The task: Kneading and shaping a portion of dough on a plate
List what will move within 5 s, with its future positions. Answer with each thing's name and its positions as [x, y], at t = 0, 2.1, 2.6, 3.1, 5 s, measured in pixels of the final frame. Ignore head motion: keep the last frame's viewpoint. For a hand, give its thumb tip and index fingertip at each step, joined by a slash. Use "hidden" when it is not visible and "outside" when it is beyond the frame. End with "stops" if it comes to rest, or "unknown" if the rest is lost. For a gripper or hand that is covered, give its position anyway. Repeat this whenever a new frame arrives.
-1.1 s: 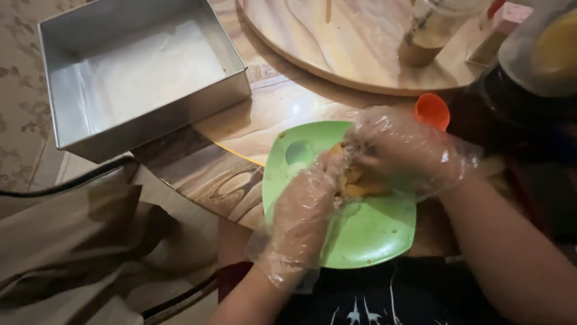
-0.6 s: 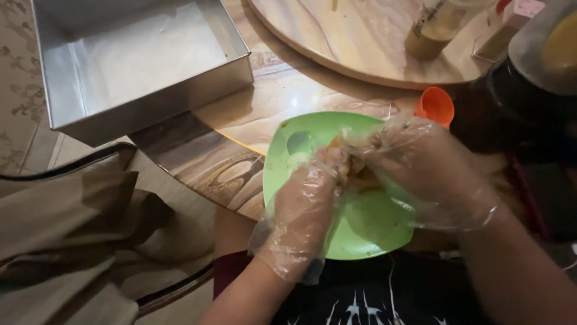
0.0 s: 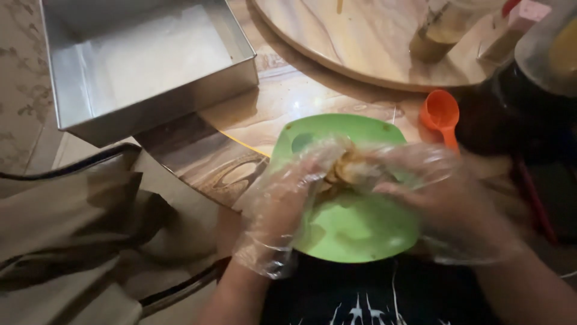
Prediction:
lump of brown dough: [341, 172] [361, 177] [350, 195] [356, 179] [365, 168]
green plastic plate: [343, 188] [363, 202] [356, 200] [356, 200] [384, 207]
left hand: [319, 171]/[333, 147] [339, 169]/[330, 146] [323, 186]/[323, 155] [315, 188]/[328, 160] [283, 157]/[320, 115]
right hand: [373, 192]/[367, 161] [346, 239]/[335, 228] [334, 213]/[330, 188] [365, 159]/[361, 148] [371, 177]/[343, 129]

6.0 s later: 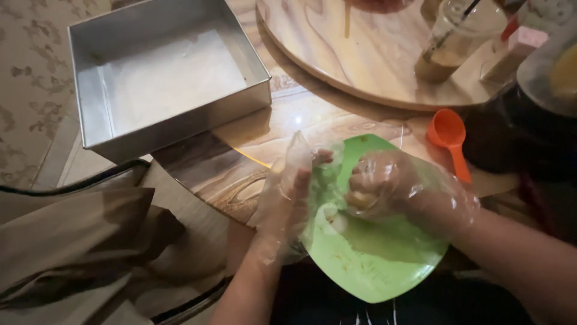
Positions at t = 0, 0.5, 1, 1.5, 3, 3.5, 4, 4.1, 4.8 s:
lump of brown dough: [368, 191] [381, 184] [383, 192] [370, 206] [448, 210] [448, 210] [448, 210] [448, 210] [394, 194]
green plastic plate: [371, 217] [383, 215] [380, 218] [376, 219] [423, 227] [423, 227] [423, 227] [423, 227] [426, 234]
left hand: [309, 164]/[330, 148] [339, 161]/[320, 143] [322, 158]/[332, 156] [332, 144]/[322, 139] [424, 206]/[435, 198] [332, 169]/[351, 88] [365, 197]/[375, 84] [459, 194]/[423, 94] [428, 185]/[402, 204]
right hand: [358, 195]/[364, 193] [402, 181]/[383, 176] [417, 150]/[369, 126] [341, 219]/[357, 199] outside/[537, 58] [373, 320]/[389, 243] [349, 320]/[360, 324] outside outside

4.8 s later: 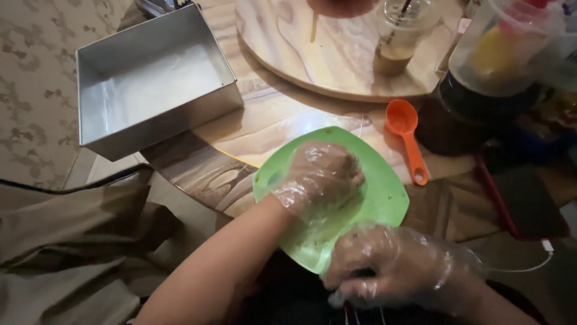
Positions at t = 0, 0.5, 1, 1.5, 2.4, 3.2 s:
lump of brown dough: [335, 180] [328, 178] [339, 176] [346, 165] [348, 179] [347, 184]
green plastic plate: [330, 200] [331, 198] [334, 197] [341, 197] stops
left hand: [364, 170]/[344, 188] [336, 148]/[341, 124] [347, 183]/[345, 172] [363, 175]/[363, 154] [391, 194]/[367, 181] [357, 190]/[367, 177]
right hand: [338, 286]/[329, 283] [340, 268]/[342, 240] [340, 270]/[342, 241] [341, 268]/[345, 236] [341, 262]/[348, 237] [343, 261]/[343, 235]

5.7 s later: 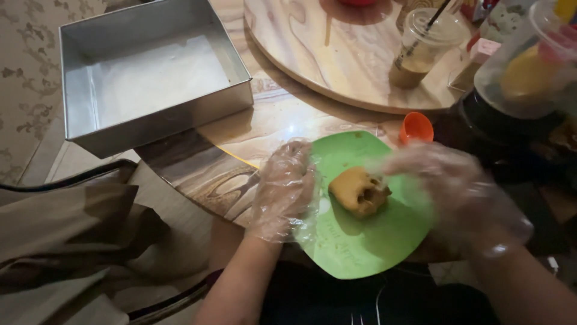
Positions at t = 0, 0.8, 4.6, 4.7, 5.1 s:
lump of brown dough: [359, 191] [350, 197] [413, 181] [413, 181] [386, 186]
green plastic plate: [355, 204] [358, 204] [412, 198] [412, 198] [384, 201]
left hand: [311, 169]/[310, 144] [319, 165]/[312, 149] [358, 271]/[354, 225] [356, 261]/[351, 217] [406, 210]/[399, 190]
right hand: [405, 176]/[384, 175] [337, 191]/[350, 198] unknown

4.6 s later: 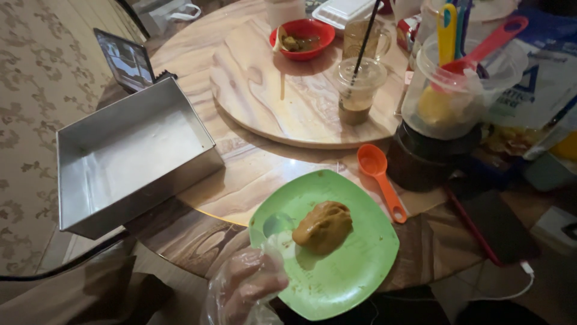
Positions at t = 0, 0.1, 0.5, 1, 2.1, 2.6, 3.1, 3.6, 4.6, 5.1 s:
lump of brown dough: [323, 227] [323, 227] [322, 227] [332, 227] [298, 243] [300, 240] [291, 239] [292, 235] [312, 241] [317, 228]
green plastic plate: [324, 243] [324, 243] [316, 243] [325, 238] [304, 255] [284, 255] [281, 262] [291, 260] [284, 234] [303, 240]
left hand: [264, 323]/[278, 274] [270, 312]/[278, 267] [353, 244]/[345, 225] [359, 228]/[339, 233] [240, 224]/[256, 200] [247, 227]/[260, 199] [252, 227]/[261, 200] [262, 229]/[265, 201] [329, 278]/[354, 228] [356, 243]/[325, 246]

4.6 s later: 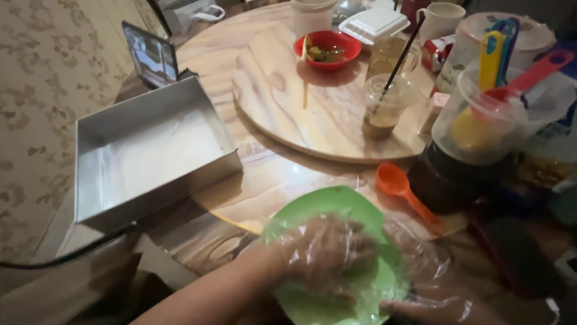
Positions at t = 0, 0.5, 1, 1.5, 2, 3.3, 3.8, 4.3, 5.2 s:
lump of brown dough: [338, 262] [340, 251] [339, 252] [316, 253] [326, 252] [341, 251] [341, 251] [333, 263] [330, 251]
green plastic plate: [335, 262] [335, 263] [334, 264] [331, 284] [324, 279] [327, 263] [328, 264] stops
left hand: [352, 302]/[378, 250] [378, 266]/[344, 266] [349, 231]/[373, 215] [254, 258]/[275, 215] [270, 249]/[285, 223] [367, 277]/[367, 236] [380, 240]/[345, 249] [346, 230]/[359, 201] [276, 263]/[286, 230]

